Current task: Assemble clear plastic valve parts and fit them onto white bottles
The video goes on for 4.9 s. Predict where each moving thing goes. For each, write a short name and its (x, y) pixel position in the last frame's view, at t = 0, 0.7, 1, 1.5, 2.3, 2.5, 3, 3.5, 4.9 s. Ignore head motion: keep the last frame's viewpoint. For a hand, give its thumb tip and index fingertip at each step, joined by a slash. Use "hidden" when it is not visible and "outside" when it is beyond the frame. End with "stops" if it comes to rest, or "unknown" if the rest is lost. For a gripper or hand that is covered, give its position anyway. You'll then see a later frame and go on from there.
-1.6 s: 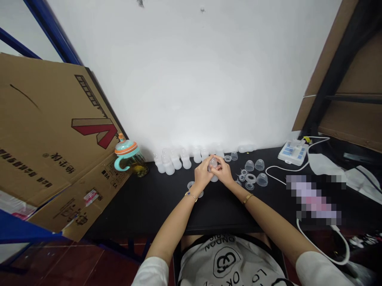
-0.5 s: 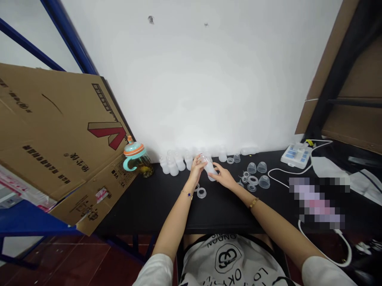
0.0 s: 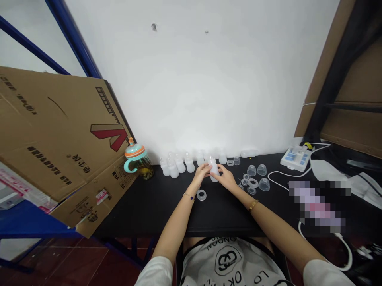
white bottle with clear nipple top: (213, 170) (209, 167) (195, 165) (187, 169) (183, 168) stops
open white bottle: (223, 157) (223, 157) (223, 157) (223, 157) (223, 157) (223, 157) (223, 157) (223, 157) (209, 166)
left hand: (212, 165)/(211, 164) (213, 169)/(208, 162) (198, 165)/(192, 160) (189, 172)/(184, 166) (199, 191)/(191, 186) (202, 195)/(197, 190) (207, 185)/(207, 183) (210, 180)/(210, 179) (211, 169)/(205, 160)
right hand: (212, 173)/(214, 166) (212, 174)/(213, 167) (212, 174)/(213, 167) (213, 175)/(213, 169) (213, 175)/(212, 170) (213, 175)/(212, 171) (215, 175)/(213, 170) (215, 169)/(213, 162) (208, 161)/(208, 159)

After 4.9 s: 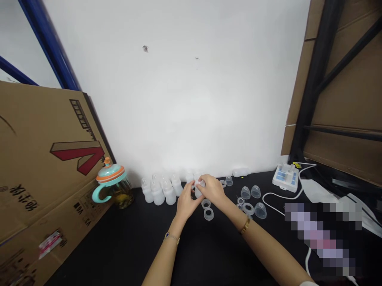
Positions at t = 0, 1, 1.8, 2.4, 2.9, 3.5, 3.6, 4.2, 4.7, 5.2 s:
open white bottle: (199, 190) (193, 197) (191, 191) (190, 197) stops
clear plastic collar ring: (209, 214) (209, 214) (209, 214) (209, 214) (209, 214) (211, 215) (211, 215) (215, 210) (215, 199) (213, 195)
clear silicone nipple valve: (241, 201) (241, 201) (241, 201) (241, 201) (241, 201) (237, 202) (236, 201) (234, 197) (223, 187) (220, 193)
left hand: (202, 194)/(195, 182) (192, 193)/(194, 182) (197, 191)/(193, 180) (209, 200)/(207, 203) (214, 205)/(212, 209) (211, 210)/(210, 210) (212, 216)/(210, 214) (214, 212)/(211, 214) (218, 203)/(214, 202) (209, 191)/(209, 191)
right hand: (198, 184)/(198, 181) (191, 194)/(188, 190) (207, 191)/(205, 188) (233, 193)/(235, 194) (245, 201)/(241, 200) (241, 200)/(238, 200) (240, 199)/(238, 199) (235, 196)/(234, 198) (224, 189)/(223, 188) (220, 194)/(220, 192)

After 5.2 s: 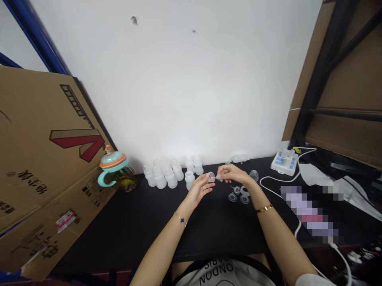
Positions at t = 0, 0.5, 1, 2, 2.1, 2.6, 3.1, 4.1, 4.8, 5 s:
clear silicone nipple valve: (219, 176) (215, 179) (213, 178) (210, 180) stops
right hand: (219, 177)/(218, 176) (215, 179)/(213, 175) (212, 180)/(211, 178) (210, 180)/(209, 180) (210, 180)/(209, 180) (212, 179)/(210, 179) (211, 178)/(210, 177) (210, 177)/(207, 174) stops

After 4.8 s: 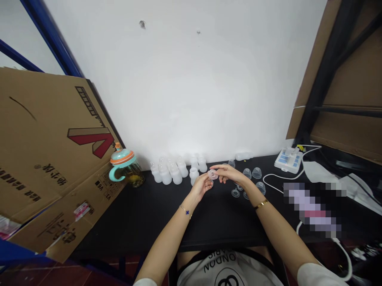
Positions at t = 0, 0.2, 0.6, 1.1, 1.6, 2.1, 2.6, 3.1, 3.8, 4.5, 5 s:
left hand: (211, 172)/(213, 173) (210, 172)/(213, 173) (209, 170)/(211, 174) (218, 177)/(211, 169) (215, 174)/(210, 169) (215, 175)/(210, 168) (215, 177)/(212, 168) (214, 176)/(212, 167) (214, 175)/(212, 167) (210, 173)/(209, 165) (211, 174)/(210, 167)

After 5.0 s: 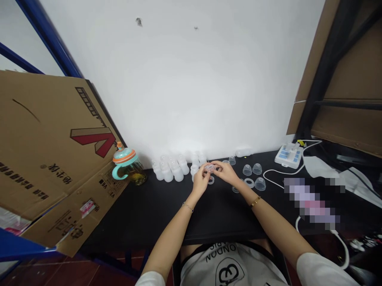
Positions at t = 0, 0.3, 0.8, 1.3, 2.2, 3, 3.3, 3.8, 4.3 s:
right hand: (212, 170)/(210, 165) (212, 170)/(210, 166) (211, 171)/(210, 167) (212, 172)/(211, 168) (212, 172)/(215, 173) (211, 173)/(211, 172) (212, 173)/(212, 172) stops

